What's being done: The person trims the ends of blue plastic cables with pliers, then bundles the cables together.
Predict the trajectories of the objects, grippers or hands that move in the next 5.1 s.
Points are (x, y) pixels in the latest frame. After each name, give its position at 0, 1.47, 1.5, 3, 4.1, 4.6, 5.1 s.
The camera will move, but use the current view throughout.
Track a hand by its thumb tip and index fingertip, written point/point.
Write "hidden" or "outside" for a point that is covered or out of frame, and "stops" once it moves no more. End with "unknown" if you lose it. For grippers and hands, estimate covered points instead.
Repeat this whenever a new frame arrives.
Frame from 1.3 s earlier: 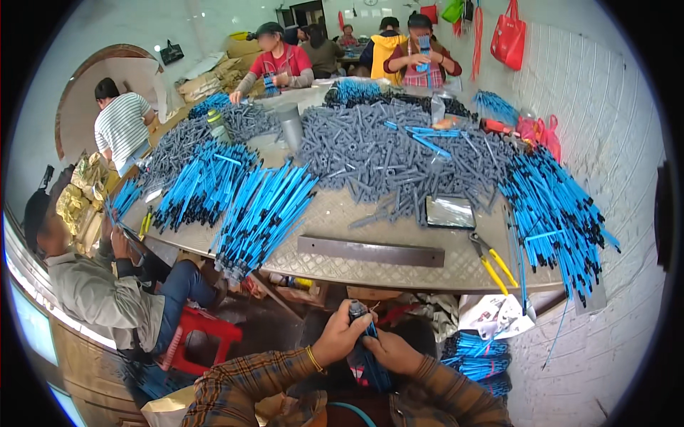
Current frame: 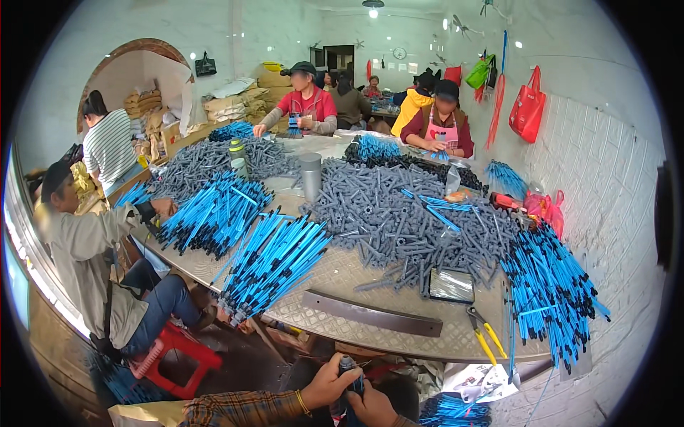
bundle of blue rods with black tips: (348, 408) (342, 410) (342, 409) (335, 400) (356, 413) (364, 408) (365, 411)
small grey plastic hub: (347, 364) (337, 372) (337, 371) (321, 379) (363, 389) (373, 373) (382, 298)
left hand: (357, 371)/(352, 369) (346, 378)/(342, 375) (346, 377)/(343, 374) (336, 382)/(328, 377) (361, 381)/(367, 382) (372, 361)/(375, 369) (385, 297)/(384, 287)
right hand: (348, 393)/(355, 381) (333, 403)/(348, 382) (333, 403)/(348, 383) (324, 412)/(341, 391) (353, 418)/(347, 395) (361, 414)/(353, 395) (365, 413)/(358, 396)

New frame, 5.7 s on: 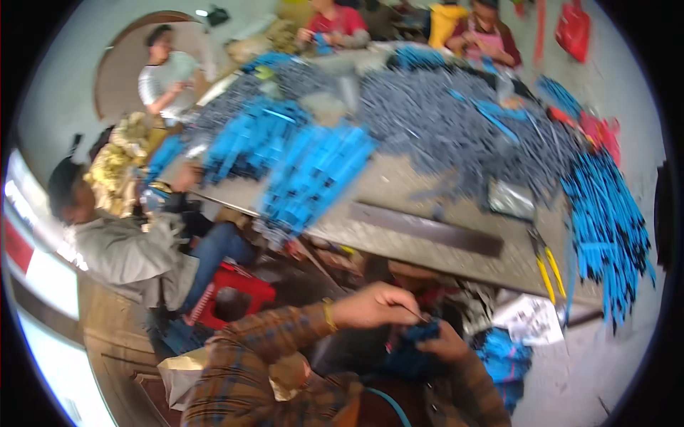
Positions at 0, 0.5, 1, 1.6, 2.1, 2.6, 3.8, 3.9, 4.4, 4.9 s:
bundle of blue rods with black tips: (411, 344) (405, 343) (408, 340) (408, 338) (407, 338) (400, 333) (400, 335) (400, 333) (403, 333) (411, 334)
left hand: (411, 320)/(413, 321) (406, 309)/(406, 311) (402, 309)/(398, 314) (406, 326)/(405, 317) (403, 322)/(402, 314) (394, 310)/(389, 307) (393, 306)/(397, 302) (394, 309)/(397, 304) (390, 303)/(399, 301) (395, 293)/(404, 292)
right hand: (414, 347)/(407, 328) (415, 345)/(405, 328) (413, 344)/(404, 328) (408, 342)/(400, 327) (397, 345)/(401, 319) (383, 340)/(410, 301) (388, 335)/(398, 308) (389, 333)/(398, 308) (391, 333)/(400, 309) (398, 328)/(405, 310)

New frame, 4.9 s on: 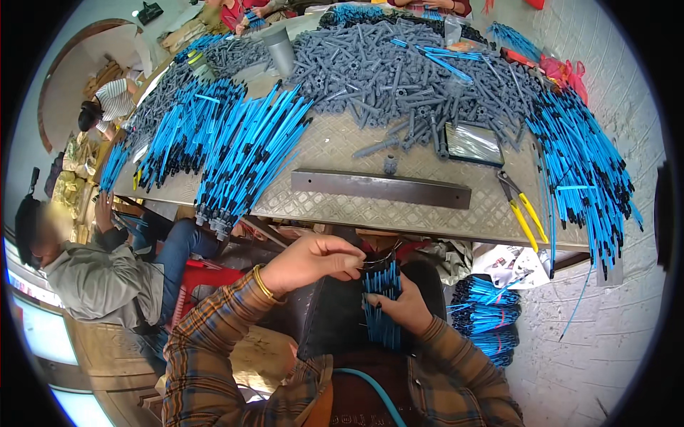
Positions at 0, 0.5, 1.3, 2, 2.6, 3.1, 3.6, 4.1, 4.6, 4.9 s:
small grey plastic hub: (390, 164) (390, 164) (390, 157) (356, 261) (356, 265) (358, 266) (359, 262) (364, 269) (365, 279) (366, 270)
left hand: (353, 264)/(363, 261) (351, 271)/(353, 271) (383, 163)/(386, 153) (345, 249)/(358, 241) (352, 249)/(367, 245) (357, 255)/(368, 254) (360, 281)/(370, 253) (361, 285)/(365, 258) (363, 295)/(364, 268) (363, 291)/(363, 261)
right hand: (369, 298)/(372, 277) (367, 300)/(372, 279) (373, 303)/(377, 284) (373, 300)/(377, 286) (373, 299)/(377, 283) (370, 300)/(374, 285) (369, 302)/(374, 279) (370, 306)/(378, 283) stops

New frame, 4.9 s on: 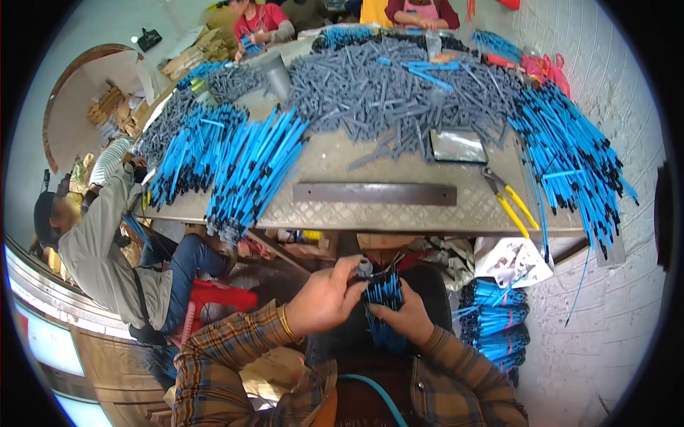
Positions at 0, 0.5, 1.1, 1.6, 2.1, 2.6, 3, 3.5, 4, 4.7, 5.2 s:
bundle of blue rods with black tips: (385, 309) (387, 311) (385, 311) (384, 309) (384, 315) (381, 313) (380, 310) (376, 307) (375, 308) (368, 313) (371, 312)
small grey plastic hub: (363, 268) (367, 272) (365, 273) (363, 270) (361, 278) (362, 278) (360, 278) (358, 274) (358, 279) (351, 283) (357, 279)
left hand: (362, 290)/(360, 261) (357, 292)/(362, 266) (348, 284)/(360, 265) (361, 290)/(365, 267) (367, 295)/(363, 276) (361, 297)/(363, 271) (360, 297)/(364, 271) (358, 290)/(363, 265) (355, 296)/(363, 270) (348, 299)/(358, 275) (353, 288)/(360, 270)

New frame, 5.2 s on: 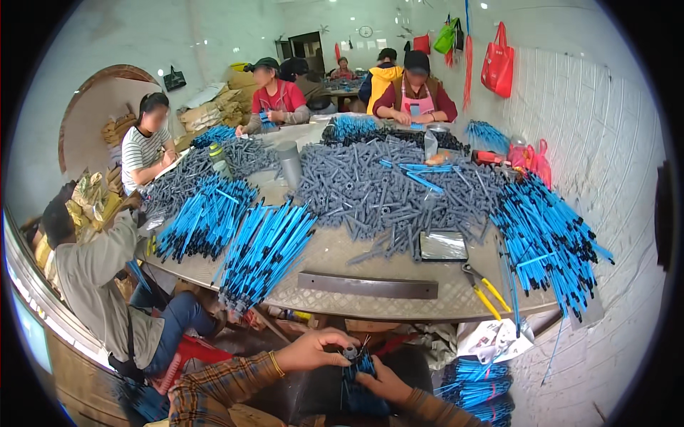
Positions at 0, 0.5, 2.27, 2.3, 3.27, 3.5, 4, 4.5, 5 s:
left hand: (346, 360)/(353, 346) (351, 361)/(354, 347) (352, 355)/(362, 340) (352, 357)/(362, 343) (344, 353)/(351, 341) (346, 354)/(357, 336) (344, 353)/(354, 331) (347, 358)/(350, 349) (353, 356)/(354, 349)
right hand: (356, 376)/(361, 365) (359, 372)/(368, 359) (369, 364)/(363, 360) (369, 365)/(363, 362) (359, 365)/(363, 362) (360, 364)/(358, 364) (359, 367)/(360, 369) (354, 375)/(355, 375) (356, 376)/(363, 368)

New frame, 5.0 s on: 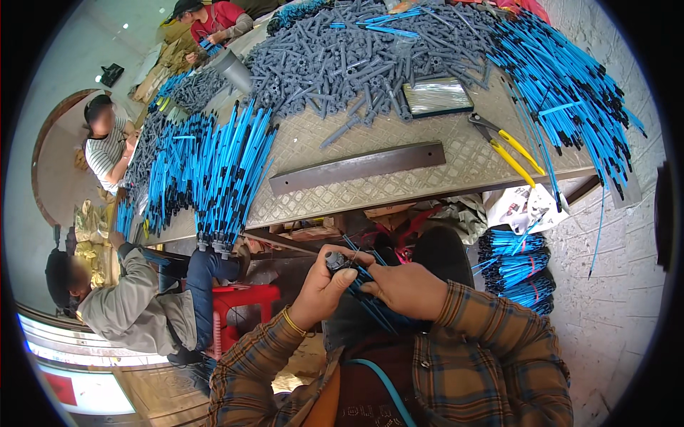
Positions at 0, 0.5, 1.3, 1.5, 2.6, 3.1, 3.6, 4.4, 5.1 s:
bundle of blue rods with black tips: (373, 297) (376, 300) (370, 294) (368, 294) (361, 295) (362, 297) (361, 297) (356, 292) (362, 295)
small grey plastic hub: (336, 260) (343, 259) (340, 259) (337, 260) (329, 268) (329, 270) (328, 270) (323, 264) (317, 262)
left hand: (353, 268)/(354, 257) (364, 265)/(359, 252) (356, 259)/(355, 255) (354, 260)/(352, 256) (347, 271)/(344, 263) (346, 273)/(343, 264) (346, 273)/(344, 265) (338, 267)/(343, 260) (326, 265)/(339, 257)
right hand: (366, 290)/(375, 275) (376, 292)/(379, 272) (374, 293)/(358, 266) (375, 287)/(365, 261) (376, 290)/(358, 260) (373, 290)/(359, 261) (374, 292)/(358, 262) (369, 289)/(354, 266) (366, 290)/(347, 272)

